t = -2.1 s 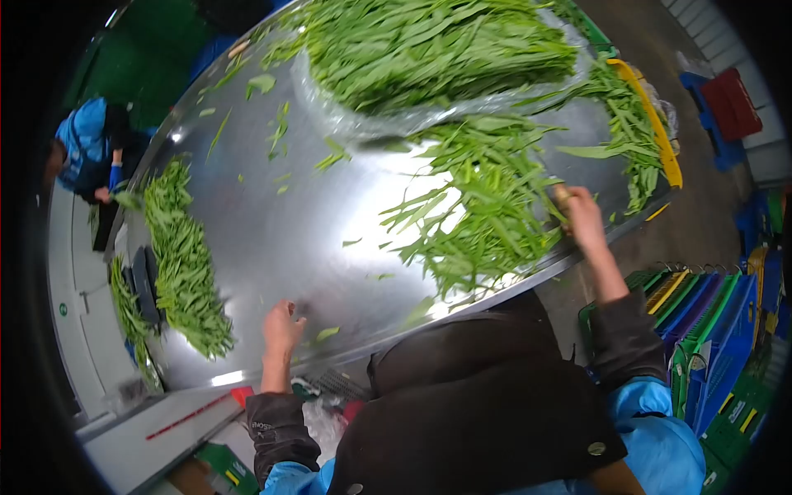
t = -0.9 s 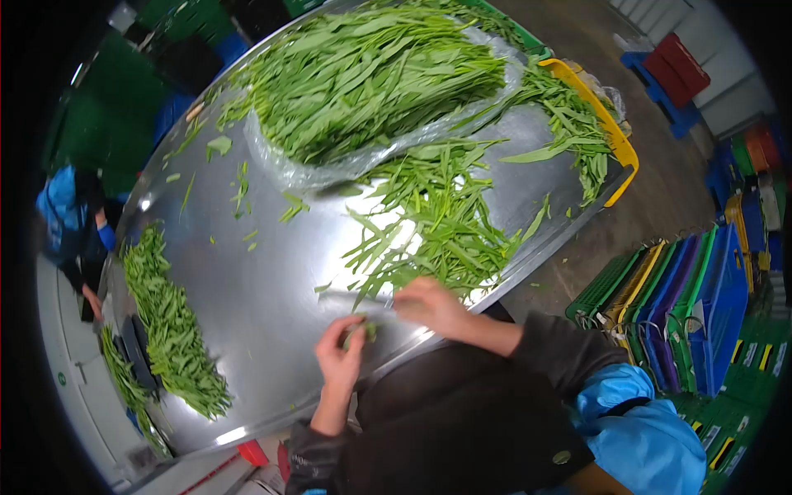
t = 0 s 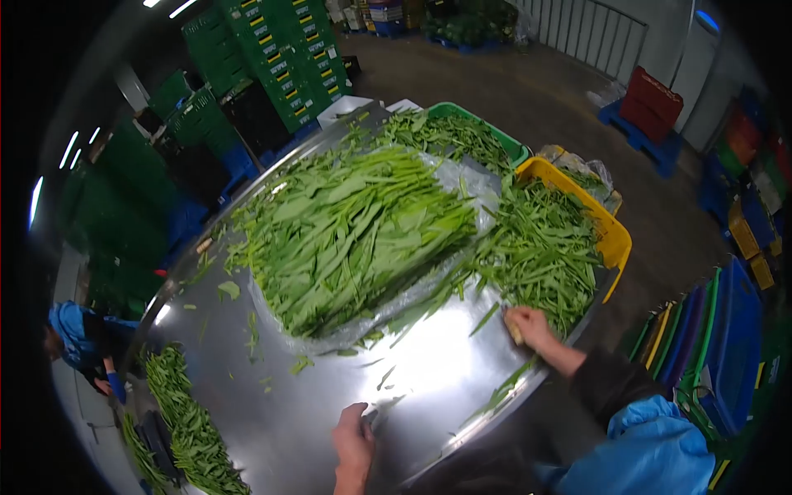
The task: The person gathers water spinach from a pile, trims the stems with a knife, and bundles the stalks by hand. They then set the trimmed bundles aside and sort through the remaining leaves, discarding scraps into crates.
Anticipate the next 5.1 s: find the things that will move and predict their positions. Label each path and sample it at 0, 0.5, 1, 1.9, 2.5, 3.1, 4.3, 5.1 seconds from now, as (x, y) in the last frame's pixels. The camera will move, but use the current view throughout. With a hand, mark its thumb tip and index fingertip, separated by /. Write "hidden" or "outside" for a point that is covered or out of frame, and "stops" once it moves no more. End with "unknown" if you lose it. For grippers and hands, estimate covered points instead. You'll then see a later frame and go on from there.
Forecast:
curved knife with wooden handle: (507, 316) (469, 327) stops
bunch of water spinach: hidden hidden hidden hidden (384, 156) (392, 152) (357, 136) (369, 141)
left hand: (362, 419)/(362, 407) (352, 263)/(342, 240) (387, 200)/(355, 169) (385, 207)/(359, 179) (403, 184)/(380, 160) (398, 178)/(385, 147) (357, 157)/(346, 142) (368, 170)/(361, 148)
right hand: (508, 314)/(506, 318) (481, 311)/(476, 298) (386, 169)/(385, 158) (459, 161)/(463, 136) (424, 186)/(396, 157) (418, 158)/(407, 141) (413, 131)/(413, 101) (381, 153)/(378, 141)

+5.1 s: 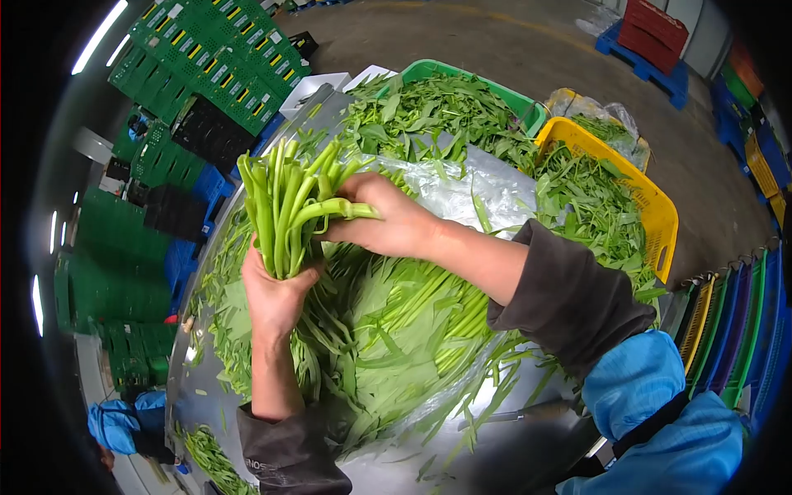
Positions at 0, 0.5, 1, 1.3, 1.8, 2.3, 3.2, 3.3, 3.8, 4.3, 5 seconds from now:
curved knife with wooden handle: (517, 415) (517, 415) (508, 417) (513, 428) outside (399, 485) (445, 461) stops
bunch of water spinach: (287, 241) (152, 456) outside outside outside outside outside outside outside outside outside
left hand: (315, 267)/(291, 228) (145, 446)/(117, 435) outside outside outside/(345, 494) outside/(346, 492) outside outside outside outside outside
right hand: (322, 244)/(312, 212) (373, 277)/(353, 241) (527, 431)/(520, 417) (525, 452)/(521, 440) outside outside/(390, 487) outside outside outside outside outside

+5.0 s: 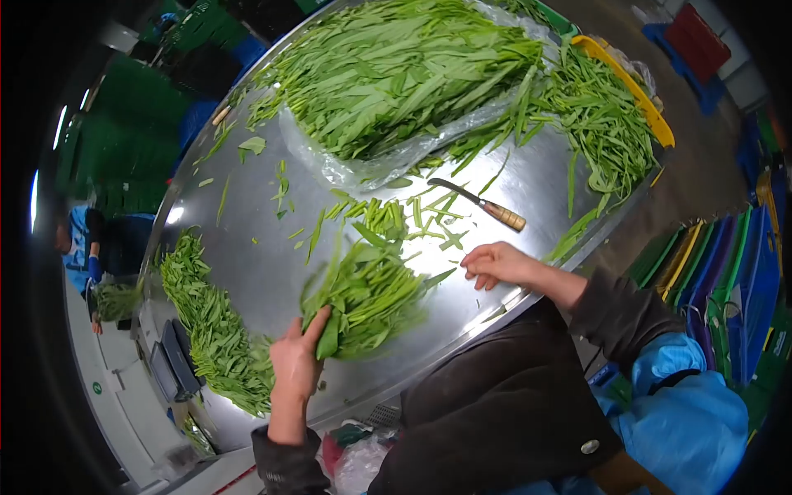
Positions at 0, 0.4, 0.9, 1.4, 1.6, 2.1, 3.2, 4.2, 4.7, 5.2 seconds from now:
bunch of water spinach: (353, 303) (350, 300) (341, 324) (369, 326) (378, 326) (382, 329) (381, 322) (380, 318) (374, 320) (364, 317)
left hand: (319, 350)/(324, 309) (322, 357)/(333, 323) (289, 381)/(302, 352) (313, 388)/(335, 357) (323, 382)/(352, 351) (323, 391)/(348, 364) (322, 387)/(327, 358) (327, 375)/(320, 340) (329, 381)/(303, 337) (335, 379)/(286, 328)
right hand: (470, 267)/(464, 265) (454, 255)/(447, 251) (431, 252)/(413, 234) (421, 218)/(410, 215) (391, 223)/(373, 208) (393, 248)/(380, 234) (415, 246)/(400, 243) (410, 279)/(401, 274) (416, 251)/(403, 250) (419, 276)/(404, 273)

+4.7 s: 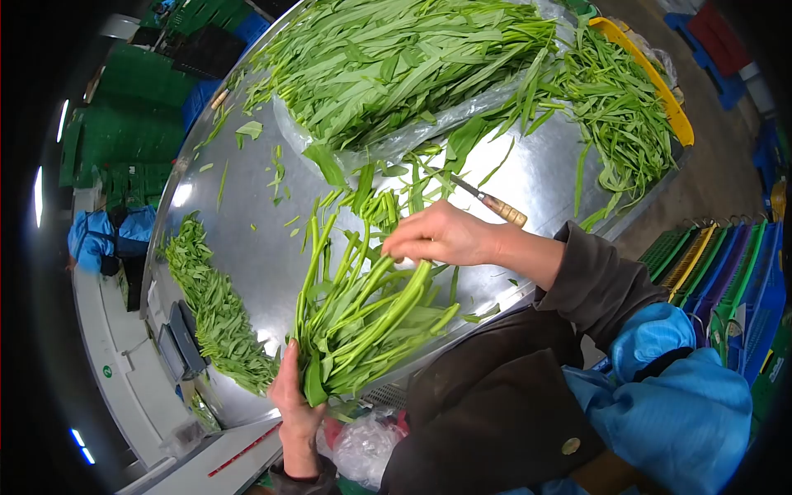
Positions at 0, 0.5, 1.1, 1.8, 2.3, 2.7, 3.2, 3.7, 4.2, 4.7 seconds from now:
bunch of water spinach: (356, 324) (347, 320) (358, 321) (353, 323) (340, 332) (355, 333) (358, 333) (358, 333) (351, 328) (351, 330)
left hand: (316, 377)/(287, 340) (321, 377)/(272, 330) (341, 376)/(291, 329) (328, 379)/(290, 333) (328, 391)/(301, 353) (342, 407)/(323, 366) (345, 405)/(324, 361) (347, 405)/(327, 362) (332, 404)/(327, 365) (335, 402)/(327, 359)
right hand: (399, 258)/(386, 257) (401, 284)/(389, 275) (380, 282)/(384, 278) (437, 185)/(434, 202) (411, 228)/(405, 218) (383, 241)/(370, 229) (397, 280)/(387, 270) (423, 223)/(412, 245) (380, 239)/(361, 232) (361, 257)/(346, 247)

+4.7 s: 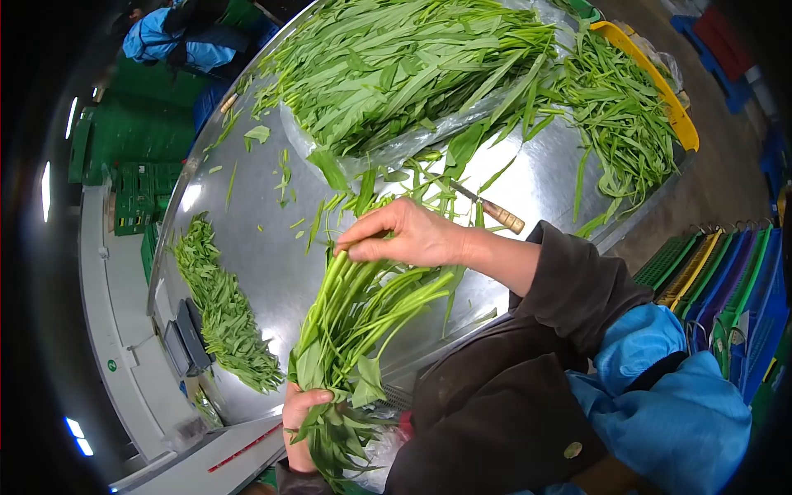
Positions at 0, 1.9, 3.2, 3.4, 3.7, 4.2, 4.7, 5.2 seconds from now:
bunch of water spinach: (346, 328) (341, 340) (340, 335) (342, 335) (350, 331) (346, 339) (272, 346) (276, 372)
cut stem ends and plucked leaves: (406, 192) (406, 192) (406, 192) (406, 192) (406, 192) (406, 192) (394, 226) (414, 195)
left hand: (330, 397)/(326, 356) (331, 397)/(321, 356) (342, 385)/(337, 344) (347, 389)/(340, 344) (352, 389)/(342, 344) (355, 383)/(338, 338) (264, 398)/(278, 371) (272, 420)/(288, 399)
right hand: (356, 258)/(342, 249) (438, 214)/(439, 191) (353, 262)/(364, 254) (347, 267)/(356, 280) (364, 252)/(363, 265) (358, 274)/(377, 263) (405, 249)/(391, 223) (366, 264)/(359, 245)

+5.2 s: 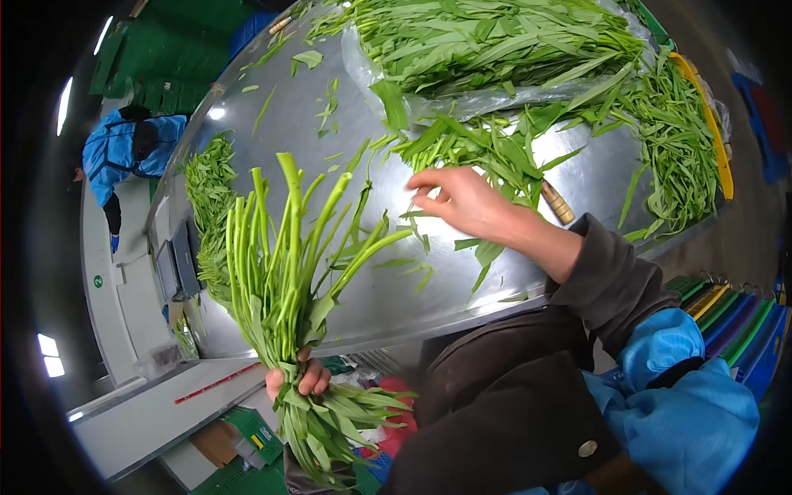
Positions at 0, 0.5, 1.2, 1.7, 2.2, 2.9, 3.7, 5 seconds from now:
bunch of water spinach: (285, 316) (299, 315) (247, 319) (320, 265) (325, 270) (319, 270) (312, 269) (322, 273)
left hand: (270, 371)/(293, 350) (284, 372)/(292, 336) (243, 364)/(249, 344) (305, 309)/(299, 268) (308, 319)/(287, 264) (344, 259)/(316, 243) (346, 251)/(314, 240) (364, 312)/(375, 303)
right hand: (420, 211)/(414, 190) (346, 264)/(346, 271) (349, 212)/(346, 189) (516, 267)/(509, 245) (461, 228)/(441, 206) (352, 233)/(347, 223) (337, 233)/(334, 225) (340, 236)/(352, 217)

